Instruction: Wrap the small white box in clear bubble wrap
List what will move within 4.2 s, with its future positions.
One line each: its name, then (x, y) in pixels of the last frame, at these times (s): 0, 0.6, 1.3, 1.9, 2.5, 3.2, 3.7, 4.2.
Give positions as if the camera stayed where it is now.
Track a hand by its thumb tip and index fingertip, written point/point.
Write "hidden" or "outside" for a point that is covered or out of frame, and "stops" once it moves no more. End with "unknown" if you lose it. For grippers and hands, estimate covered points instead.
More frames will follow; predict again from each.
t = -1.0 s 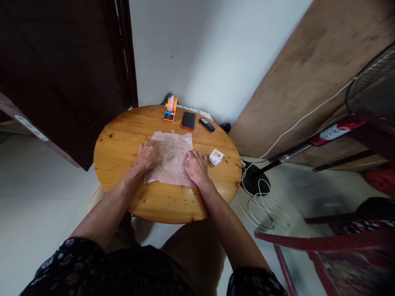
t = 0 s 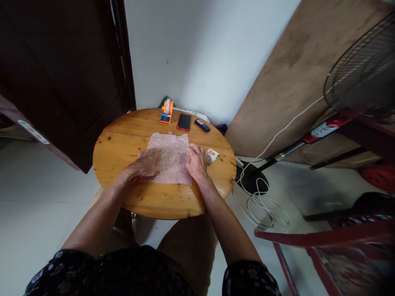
small white box: (212, 155) (191, 151) (171, 157) (171, 157) (171, 157) (169, 158) stops
left hand: (157, 168)/(164, 152) (156, 166)/(160, 148) (159, 165)/(160, 149) (155, 181)/(161, 170) (162, 155)/(161, 158) (168, 154)/(162, 155) (165, 156)/(164, 154) (166, 157)/(162, 157)
right hand: (190, 156)/(185, 149) (194, 158)/(194, 148) (176, 164)/(173, 150) (177, 159)/(178, 147) (179, 160)/(180, 147) (176, 158)/(178, 159) (177, 156)/(178, 159) (194, 145)/(180, 158)

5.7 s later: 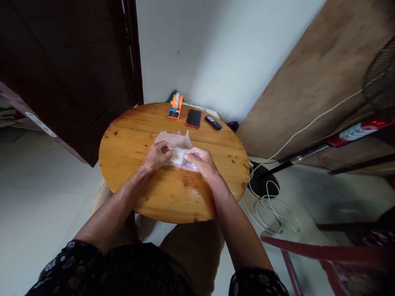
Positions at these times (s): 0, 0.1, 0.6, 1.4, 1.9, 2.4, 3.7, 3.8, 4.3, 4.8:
small white box: (177, 156) (176, 159) (176, 160) (170, 158) (167, 158) hidden (180, 163) (181, 162) hidden hidden
clear bubble wrap sheet: (176, 151) (177, 154) (177, 154) (169, 152) (167, 151) (177, 150) (182, 154) (181, 154) (179, 151) (178, 150)
left hand: (172, 153)/(170, 153) (171, 154)/(170, 154) (173, 153)/(171, 152) (162, 152)/(162, 147) (154, 156)/(148, 156) (174, 156)/(174, 158) (177, 164)/(179, 163) (178, 164)/(179, 164) (177, 166)/(180, 163) (172, 168)/(180, 167)
right hand: (183, 155)/(185, 156) (182, 157)/(184, 158) (184, 157)/(189, 162) (174, 165)/(172, 160) (169, 165)/(168, 157) (171, 165)/(171, 153) (189, 160)/(194, 149) (189, 158)/(193, 148) (183, 153)/(184, 148) (181, 153)/(183, 148)

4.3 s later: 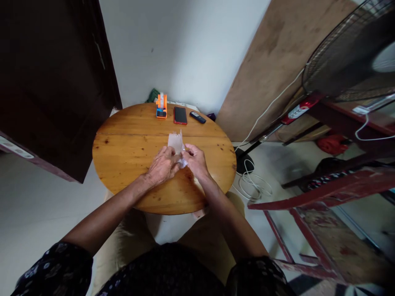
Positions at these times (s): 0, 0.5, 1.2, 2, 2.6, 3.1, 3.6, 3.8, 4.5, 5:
clear bubble wrap sheet: (177, 149) (176, 148) (174, 147) (177, 151) (176, 149) (176, 149) (176, 148) (177, 148) (177, 161) (176, 157)
right hand: (181, 151)/(180, 145) (179, 151)/(179, 145) (177, 162)/(173, 145) (179, 144)/(173, 147) (181, 141)/(181, 137) (173, 140)/(177, 140) (176, 137)/(179, 137) (179, 143)/(182, 143) (179, 164)/(177, 164) (180, 156)/(180, 156)

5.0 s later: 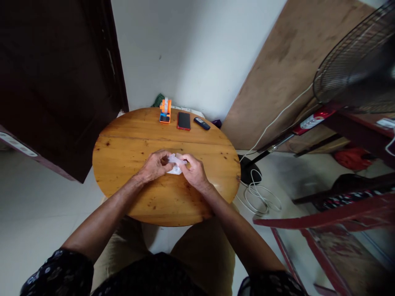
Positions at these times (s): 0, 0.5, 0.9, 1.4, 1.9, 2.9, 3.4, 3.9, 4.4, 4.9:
small white box: (175, 167) (174, 168) (173, 166) (172, 166) (171, 165) (171, 164) (173, 166) (170, 163) stops
left hand: (174, 164)/(173, 161) (177, 167)/(176, 155) (177, 164)/(172, 154) (176, 162)/(168, 156) (171, 162)/(169, 155) (171, 161)/(169, 154) (172, 163)/(172, 155) (170, 157)/(170, 155) (167, 155)/(167, 156) (167, 153)/(167, 155)
right hand: (179, 162)/(179, 163) (174, 155)/(175, 156) (173, 151)/(171, 152) (173, 152)/(171, 155) (173, 152)/(172, 154) (174, 156)/(172, 148) (175, 148)/(174, 151) (175, 152)/(172, 154) (175, 155)/(170, 156) (175, 158)/(169, 159)

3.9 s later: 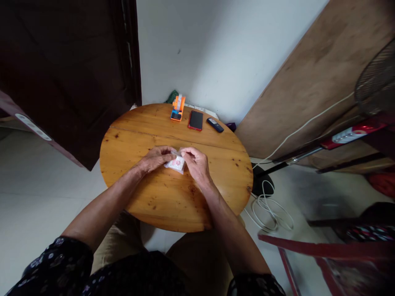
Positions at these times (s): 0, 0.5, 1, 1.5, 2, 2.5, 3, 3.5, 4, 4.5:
left hand: (177, 157)/(177, 155) (174, 154)/(174, 155) (174, 152)/(173, 154) (175, 153)/(173, 148) (168, 146)/(165, 145) (171, 150)/(169, 147) (174, 154)/(174, 150) (175, 153)/(174, 153) stops
right hand: (182, 152)/(179, 153) (182, 155)/(176, 156) (182, 158)/(176, 158) (182, 157)/(176, 156) (189, 154)/(187, 150) (188, 153)/(187, 149) (182, 146)/(182, 148) (179, 144)/(179, 136) (180, 153)/(174, 150) (185, 158)/(174, 151)

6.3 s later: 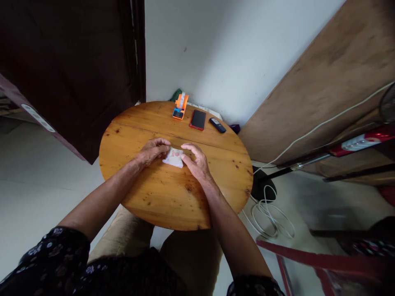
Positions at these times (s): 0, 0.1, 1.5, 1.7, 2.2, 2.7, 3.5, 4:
small white box: (175, 156) (175, 157) (175, 157) (175, 158) (178, 160) (177, 166) (175, 171) (173, 164)
clear bubble wrap sheet: (174, 157) (175, 158) (174, 158) (175, 159) (178, 157) (181, 156) (177, 162) (182, 155)
left hand: (170, 148)/(169, 146) (171, 148)/(170, 146) (172, 151)/(173, 147) (172, 151)/(173, 147) (178, 154)/(176, 143) (183, 159)/(183, 141) (176, 154)/(177, 137) (169, 144)/(165, 135)
right hand: (183, 155)/(180, 148) (183, 155)/(179, 149) (180, 154)/(178, 150) (180, 151)/(177, 153) (183, 136)/(181, 138) (190, 125)/(190, 130) (176, 149)/(181, 151) (199, 143)/(198, 148)

